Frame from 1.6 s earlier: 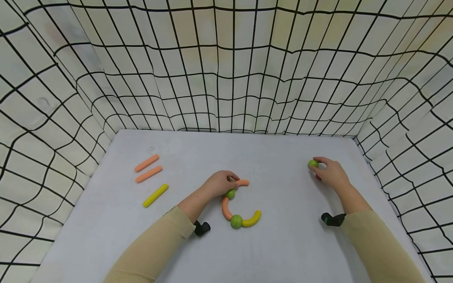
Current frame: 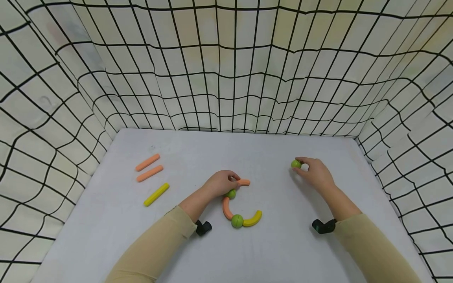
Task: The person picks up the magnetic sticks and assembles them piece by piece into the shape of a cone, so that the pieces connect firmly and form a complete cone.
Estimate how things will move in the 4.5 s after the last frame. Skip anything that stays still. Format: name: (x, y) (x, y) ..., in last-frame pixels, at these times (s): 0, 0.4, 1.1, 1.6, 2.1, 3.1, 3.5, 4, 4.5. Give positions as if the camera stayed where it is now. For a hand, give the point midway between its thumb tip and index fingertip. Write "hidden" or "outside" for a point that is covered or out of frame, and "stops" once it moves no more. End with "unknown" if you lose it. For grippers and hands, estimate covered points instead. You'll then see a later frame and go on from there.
green magnetic ball: (296, 165) (282, 172) (262, 185) (255, 187) stops
right hand: (285, 164) (271, 171) (252, 184) (245, 188) (243, 187) (246, 184) (248, 193) (249, 209) (246, 216)

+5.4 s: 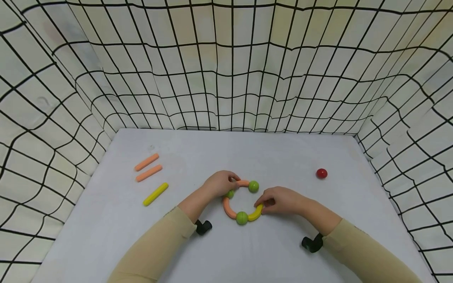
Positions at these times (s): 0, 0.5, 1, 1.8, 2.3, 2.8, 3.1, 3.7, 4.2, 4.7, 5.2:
right hand: (249, 209) (250, 203) (250, 202) (251, 210) (251, 203) (253, 194) (252, 192) stops

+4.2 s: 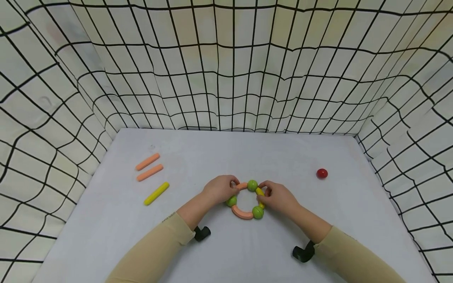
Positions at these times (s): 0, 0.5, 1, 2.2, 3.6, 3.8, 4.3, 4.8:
green magnetic ball: (253, 186) (251, 185) (250, 185) (244, 180) stops
left hand: (230, 187) (230, 187) (229, 188) (226, 186) (182, 181) (171, 180) (154, 186) (155, 190)

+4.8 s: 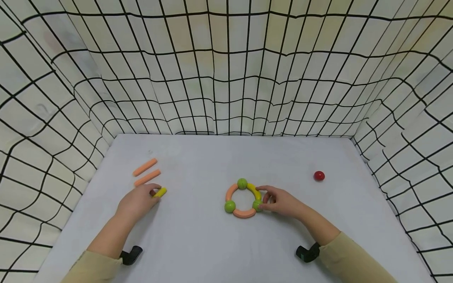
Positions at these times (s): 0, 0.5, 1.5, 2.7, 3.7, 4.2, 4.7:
straight yellow magnetic stick: (159, 194) (161, 193) (187, 179) (238, 170) (243, 178) stops
left hand: (152, 195) (154, 193) (181, 176) (232, 168) (235, 178) (233, 177) (220, 173)

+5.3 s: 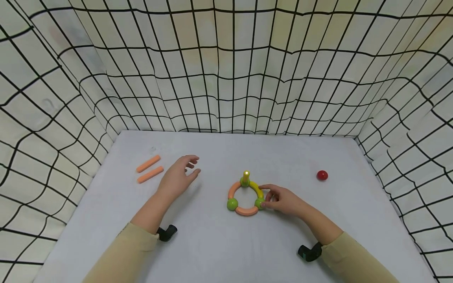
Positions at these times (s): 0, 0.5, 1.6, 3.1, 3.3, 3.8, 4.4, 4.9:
straight orange magnetic stick: (151, 175) hidden (157, 172) (168, 173) (173, 173) (190, 175) (212, 178) (226, 186)
left hand: (191, 165) (161, 163) (153, 168) (165, 171) (170, 171) (187, 173) (208, 176) (220, 184)

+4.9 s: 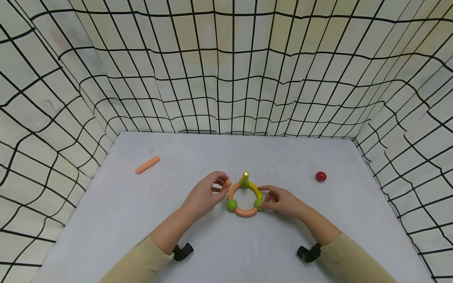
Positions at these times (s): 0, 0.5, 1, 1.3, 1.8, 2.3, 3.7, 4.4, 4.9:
green magnetic ball: (244, 183) (244, 183) (244, 183) (244, 183) (244, 183) (244, 183) (250, 184) stops
straight orange magnetic stick: (225, 187) (233, 192) (234, 194) (234, 194) (234, 193) (234, 194) (230, 185) (229, 178) (230, 178)
left hand: (220, 185) (227, 189) (228, 191) (229, 191) (227, 192) (218, 197) (217, 192) (216, 185) (216, 186)
right hand: (250, 197) (250, 197) (250, 197) (250, 197) (250, 197) (250, 200) (244, 209) (237, 209) (243, 203)

